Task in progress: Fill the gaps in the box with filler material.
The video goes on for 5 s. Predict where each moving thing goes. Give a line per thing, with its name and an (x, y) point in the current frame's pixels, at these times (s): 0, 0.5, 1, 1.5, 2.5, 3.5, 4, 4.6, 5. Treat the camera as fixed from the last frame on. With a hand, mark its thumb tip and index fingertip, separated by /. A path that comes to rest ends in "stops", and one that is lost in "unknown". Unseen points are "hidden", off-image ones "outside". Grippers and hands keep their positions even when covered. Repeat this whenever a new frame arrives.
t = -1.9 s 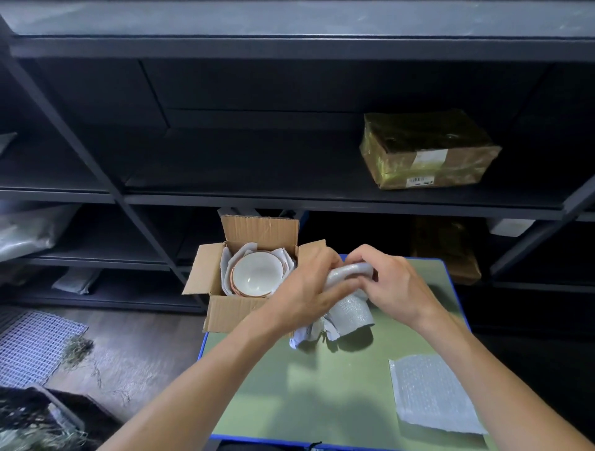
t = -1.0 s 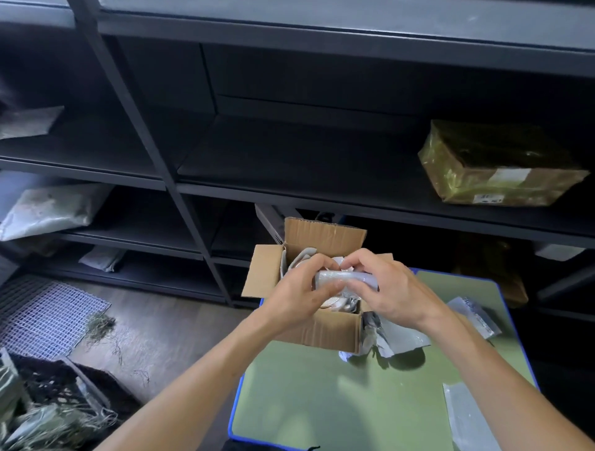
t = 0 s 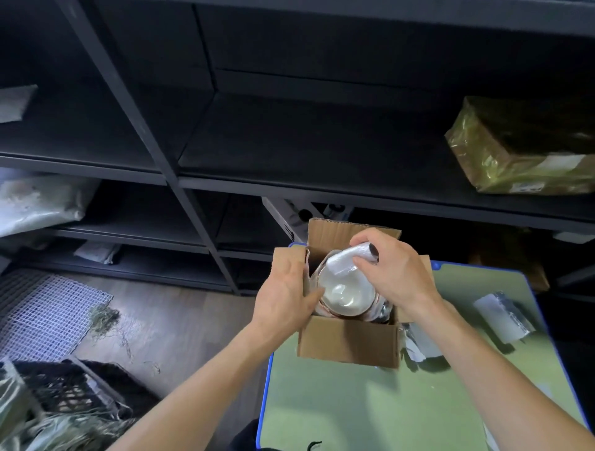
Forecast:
white foil-backed foam sheet: (351, 258) (355, 254) (315, 259) (311, 254) (311, 259) stops
left hand: (322, 283)/(306, 270) (314, 290)/(316, 291) (310, 286)/(318, 272) (308, 280)/(317, 266) (312, 287)/(314, 285) (362, 300)/(363, 299) (502, 325)/(506, 318) (504, 333)/(508, 306) (503, 341)/(508, 316)
right hand: (359, 258)/(352, 246) (375, 255)/(360, 247) (326, 255)/(313, 255) (321, 256)/(309, 242) (338, 263)/(314, 263) (398, 296)/(375, 283) (527, 338)/(503, 320) (519, 330)/(539, 312) (520, 339)/(526, 336)

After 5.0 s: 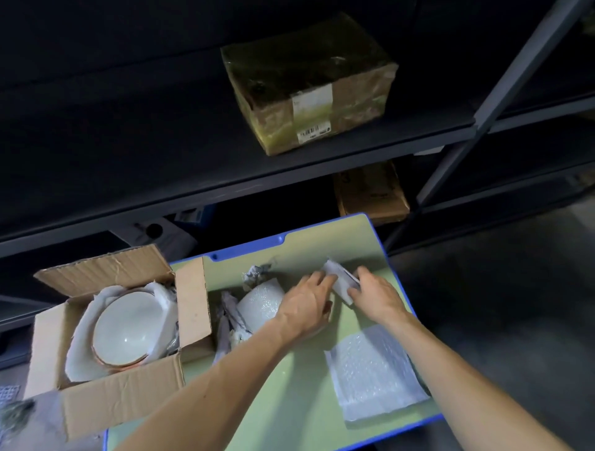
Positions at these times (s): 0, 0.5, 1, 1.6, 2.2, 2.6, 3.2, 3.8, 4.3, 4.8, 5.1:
white foil-backed foam sheet: (341, 280) (322, 282) (265, 277) (138, 308) (63, 345) (58, 320) (72, 335) (81, 340) (73, 342) (70, 344) (75, 347)
left hand: (328, 302)/(332, 273) (307, 274)/(302, 246) (242, 299)/(245, 266) (91, 329)/(105, 332) (23, 379)/(25, 375) (68, 367)/(72, 369) (92, 370)/(81, 384) (82, 370)/(85, 379) (85, 373)/(88, 379) (81, 371)/(83, 383) (86, 374)/(84, 384)
right hand: (351, 289)/(358, 284) (339, 292)/(326, 285) (268, 282)/(242, 277) (114, 338)/(99, 325) (44, 347)/(11, 362) (59, 305)/(29, 322) (71, 320)/(55, 336) (84, 331)/(56, 353) (76, 325)/(48, 341) (69, 334)/(44, 344) (65, 336)/(57, 341)

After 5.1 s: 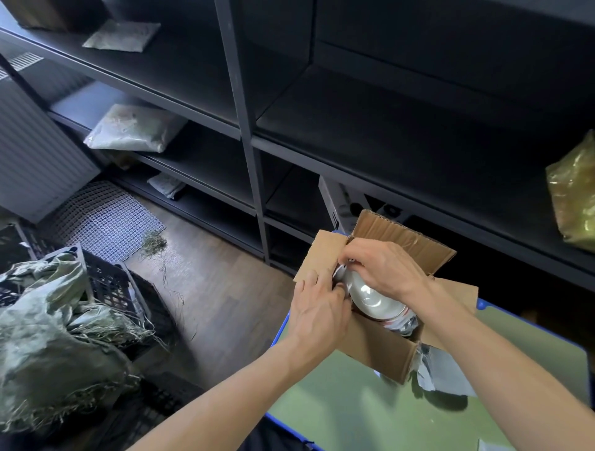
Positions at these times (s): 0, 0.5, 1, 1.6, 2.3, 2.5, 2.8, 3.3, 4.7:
white foil-backed foam sheet: (449, 375) (449, 375) (449, 375) (449, 375) (449, 375) (449, 375) (449, 375) (449, 375) (545, 411)
left hand: (340, 299)/(335, 305) (342, 295)/(335, 298) (341, 296)/(332, 305) (337, 305)/(330, 306) (333, 294)/(328, 302) (339, 292)/(335, 301) (402, 328)/(395, 337) (518, 422)/(499, 413) (550, 405)/(554, 381)
right hand: (350, 264)/(344, 264) (351, 280)/(340, 278) (348, 287)/(340, 289) (351, 286)/(343, 294) (373, 284)/(352, 285) (401, 299)/(380, 286) (450, 337)/(425, 322) (538, 408)/(516, 378) (562, 423)/(567, 400)

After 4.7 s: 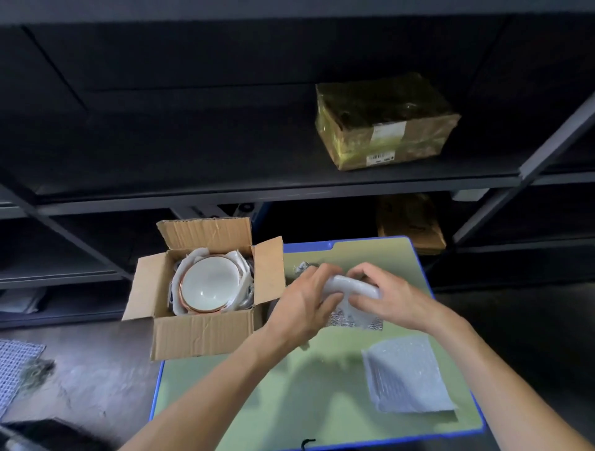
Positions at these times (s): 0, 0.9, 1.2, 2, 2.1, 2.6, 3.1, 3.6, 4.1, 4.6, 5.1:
white foil-backed foam sheet: (352, 299) (270, 295) (234, 292) (154, 291) (149, 284) (163, 279) (179, 286) (166, 297) (158, 306) (161, 303) (161, 309)
left hand: (340, 293)/(339, 275) (244, 293)/(253, 285) (195, 297)/(204, 281) (128, 303)/(121, 290) (122, 294)/(115, 283) (147, 287)/(149, 272) (158, 297)/(170, 290) (154, 284)/(167, 285) (143, 292)/(162, 293) (153, 290)/(164, 291) (153, 287)/(174, 288)
right hand: (351, 301)/(349, 283) (271, 282)/(260, 275) (254, 281)/(222, 272) (137, 297)/(143, 286) (129, 290)/(137, 280) (155, 285)/(145, 276) (163, 282)/(146, 278) (170, 298)/(147, 289) (155, 299)/(153, 296) (159, 300)/(154, 287) (164, 312)/(162, 315)

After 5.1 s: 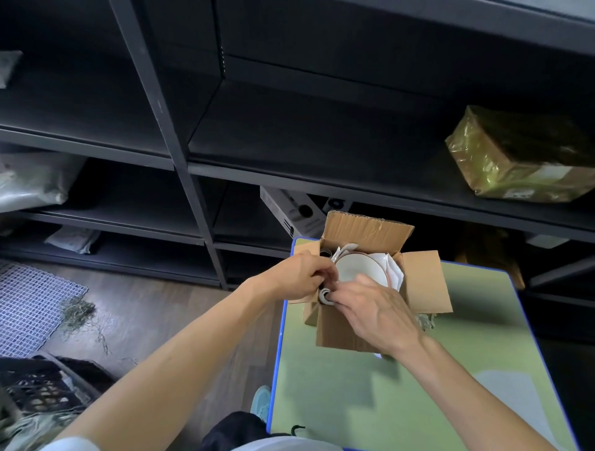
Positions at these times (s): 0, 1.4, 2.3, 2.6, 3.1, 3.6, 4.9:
crumpled white paper wad: (426, 322) (426, 322) (426, 322) (426, 322) (426, 322) (426, 322) (468, 333)
left hand: (317, 273)/(335, 279) (322, 276)/(335, 280) (322, 285)/(336, 288) (354, 304)/(361, 303) (438, 340)/(445, 340) (446, 332)/(442, 313) (473, 337)/(464, 318)
right hand: (339, 302)/(332, 304) (331, 306)/(337, 312) (355, 312)/(345, 310) (394, 322)/(379, 321) (465, 357)/(446, 348) (471, 335)/(459, 312) (480, 345)/(490, 334)

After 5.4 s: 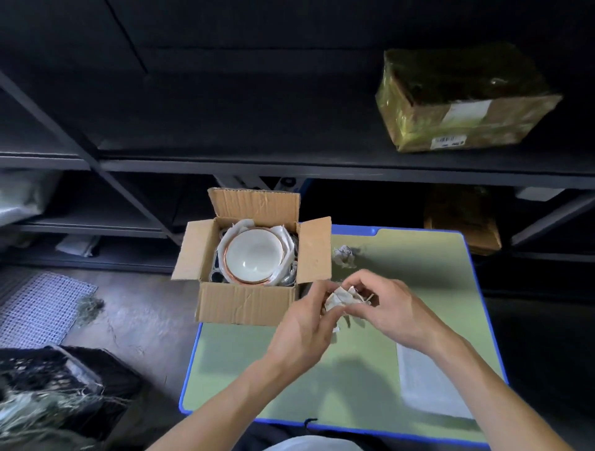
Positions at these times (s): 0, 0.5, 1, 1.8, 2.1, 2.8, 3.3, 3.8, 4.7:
crumpled white paper wad: (345, 300) (286, 257) (216, 236) (213, 229) stops
left hand: (343, 304)/(342, 293) (273, 257)/(278, 243) (211, 246)/(212, 227) (207, 231)/(207, 227) (211, 231)/(212, 234) (210, 233)/(209, 231) (208, 236)/(214, 236) (199, 242)/(209, 250) (236, 254)/(240, 260)
right hand: (341, 305)/(345, 294) (286, 263)/(283, 245) (222, 237)/(221, 218) (223, 230)/(215, 222) (222, 227)/(217, 221) (226, 227)/(221, 224) (227, 232)/(226, 232) (242, 237)/(232, 232) (285, 257)/(275, 255)

